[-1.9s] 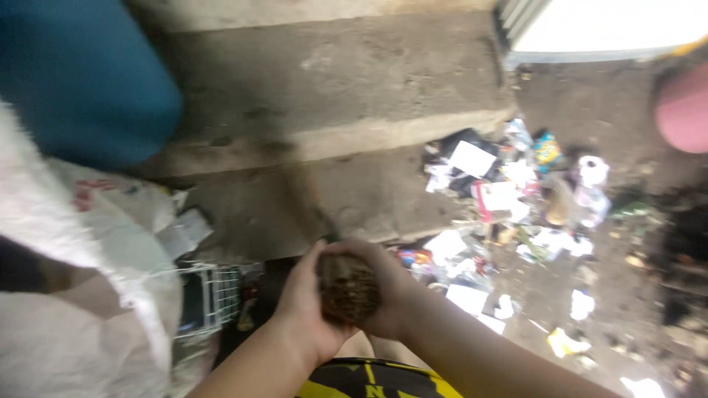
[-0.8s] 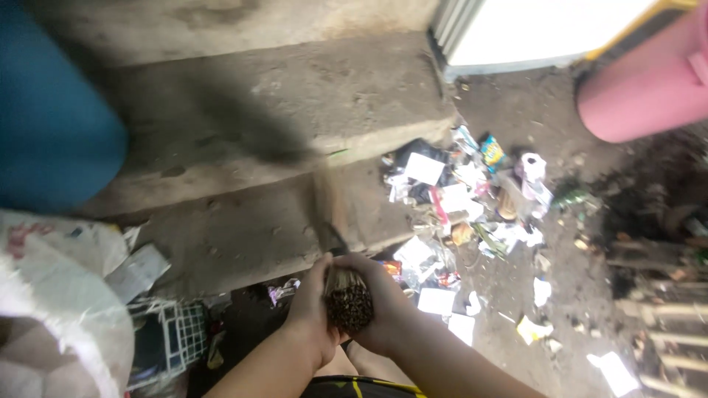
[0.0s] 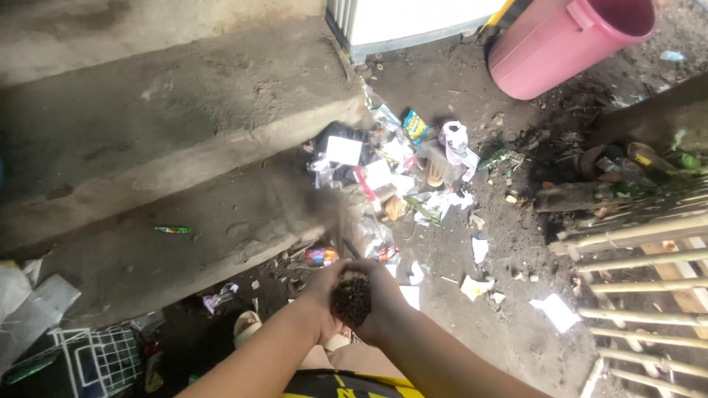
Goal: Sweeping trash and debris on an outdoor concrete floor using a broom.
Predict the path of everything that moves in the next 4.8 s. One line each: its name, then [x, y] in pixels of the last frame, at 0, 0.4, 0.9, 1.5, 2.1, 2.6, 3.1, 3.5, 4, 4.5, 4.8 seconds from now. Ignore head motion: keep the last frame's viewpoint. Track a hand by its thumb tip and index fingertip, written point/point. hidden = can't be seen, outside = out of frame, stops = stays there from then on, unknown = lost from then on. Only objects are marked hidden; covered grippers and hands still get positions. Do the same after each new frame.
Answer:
brown stick broom: [344, 249] [282, 224] [325, 179] [236, 193] [341, 181] [333, 166] [327, 147] [351, 132] [362, 160] [360, 142] [310, 151]
black plastic bag: [337, 153] [337, 153] [337, 153] [337, 153] [337, 153] [340, 40] [338, 2] outside outside stops
left hand: [347, 261]/[362, 276] [286, 236]/[304, 243] [317, 186]/[334, 202] [261, 213]/[282, 230] [347, 197]/[355, 213] [314, 174]/[323, 192] [284, 164]/[289, 185] [325, 159]/[323, 177] [298, 165]/[298, 182] [296, 168]/[300, 185] [322, 165]/[331, 198]
right hand: [348, 262]/[336, 273] [298, 231]/[290, 244] [319, 186]/[313, 194] [260, 190]/[254, 201] [333, 186]/[326, 197] [323, 177]/[321, 180] [315, 160]/[312, 168] [339, 160]/[343, 162] [355, 173]/[357, 180] [356, 167]/[357, 171] [348, 177]/[334, 187]

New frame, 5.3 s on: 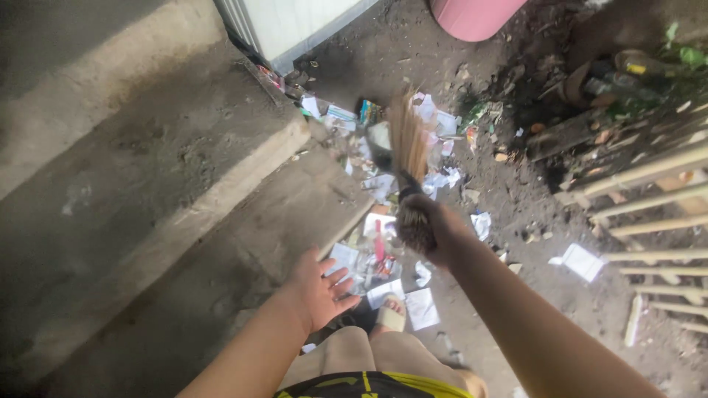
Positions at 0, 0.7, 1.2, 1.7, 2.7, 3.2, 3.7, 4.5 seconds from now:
brown stick broom: [409, 171] [428, 164] [431, 102] [398, 6] outside [401, 30] [398, 13] outside
black plastic bag: [382, 144] [396, 134] stops
blue and yellow snack packet: [368, 112] [400, 95] stops
green snack packet: hidden [301, 99] [301, 99] [301, 99] [301, 99] [301, 99] [318, 79] [396, 38]
left hand: [314, 250]/[336, 260] [425, 171]/[443, 175] [432, 114]/[450, 124] [416, 64]/[417, 69] [435, 81]/[431, 78] [442, 94]/[440, 93] [439, 84]/[439, 82] [434, 48]/[432, 47]
right hand: [411, 200]/[404, 206] [440, 171]/[430, 182] [448, 102]/[440, 116] [454, 18]/[441, 16] outside [433, 28]/[438, 31] [431, 10]/[421, 17] outside

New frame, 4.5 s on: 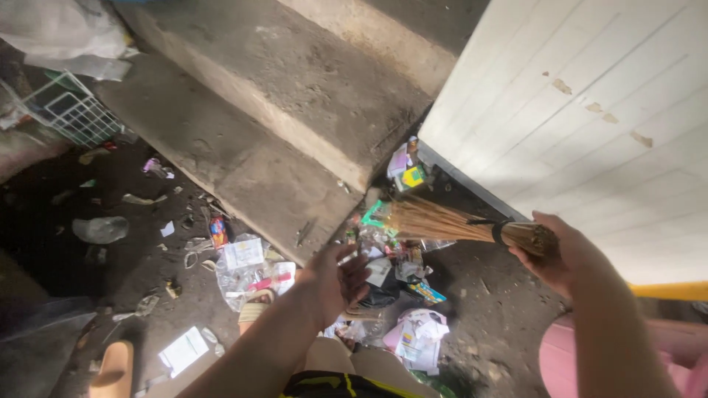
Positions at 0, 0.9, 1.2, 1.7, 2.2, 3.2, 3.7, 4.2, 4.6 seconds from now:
brown stick broom: [470, 228] [501, 227] [495, 226] [490, 167] [465, 168] [455, 191] [496, 188] [469, 243] [401, 255]
black plastic bag: [382, 282] [382, 282] [382, 282] [382, 282] [382, 282] [382, 282] [382, 282] [370, 299] [242, 386]
green snack packet: [375, 213] [395, 199] [395, 199] [395, 199] [395, 199] [395, 199] [395, 199] [360, 284] [324, 318]
left hand: [346, 248]/[356, 250] [326, 258]/[336, 260] [314, 255]/[325, 256] [308, 264]/[317, 266] [305, 273]/[315, 273] [305, 297]/[316, 300] [325, 275]/[334, 276] [317, 306]/[328, 311] [270, 336]/[280, 341]
right hand: [537, 217]/[528, 226] [599, 212]/[630, 267] [577, 208]/[603, 261] [501, 155]/[527, 149] [458, 175]/[471, 160] [462, 188]/[480, 178] [503, 190]/[513, 194] [501, 227]/[529, 229] [417, 246]/[449, 246]

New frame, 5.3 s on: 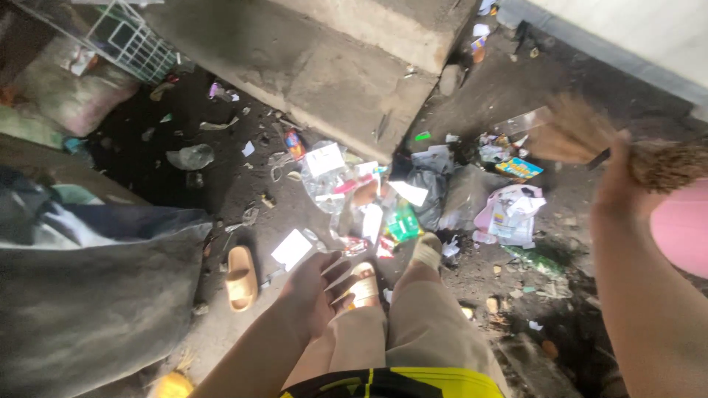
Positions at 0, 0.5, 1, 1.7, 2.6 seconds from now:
brown stick broom: [614, 153] [506, 222] outside [630, 179] [678, 62]
crumpled white and lilac bag: [510, 214] [479, 217] [530, 212] [572, 212] [522, 163]
left hand: [329, 256]/[342, 256] [361, 254]/[370, 254] [439, 238]/[447, 238] [527, 205]/[548, 232] [578, 185]/[552, 193]
right hand: [625, 143]/[663, 147] [562, 207]/[582, 205] outside [669, 183]/[659, 166] outside/[679, 88]

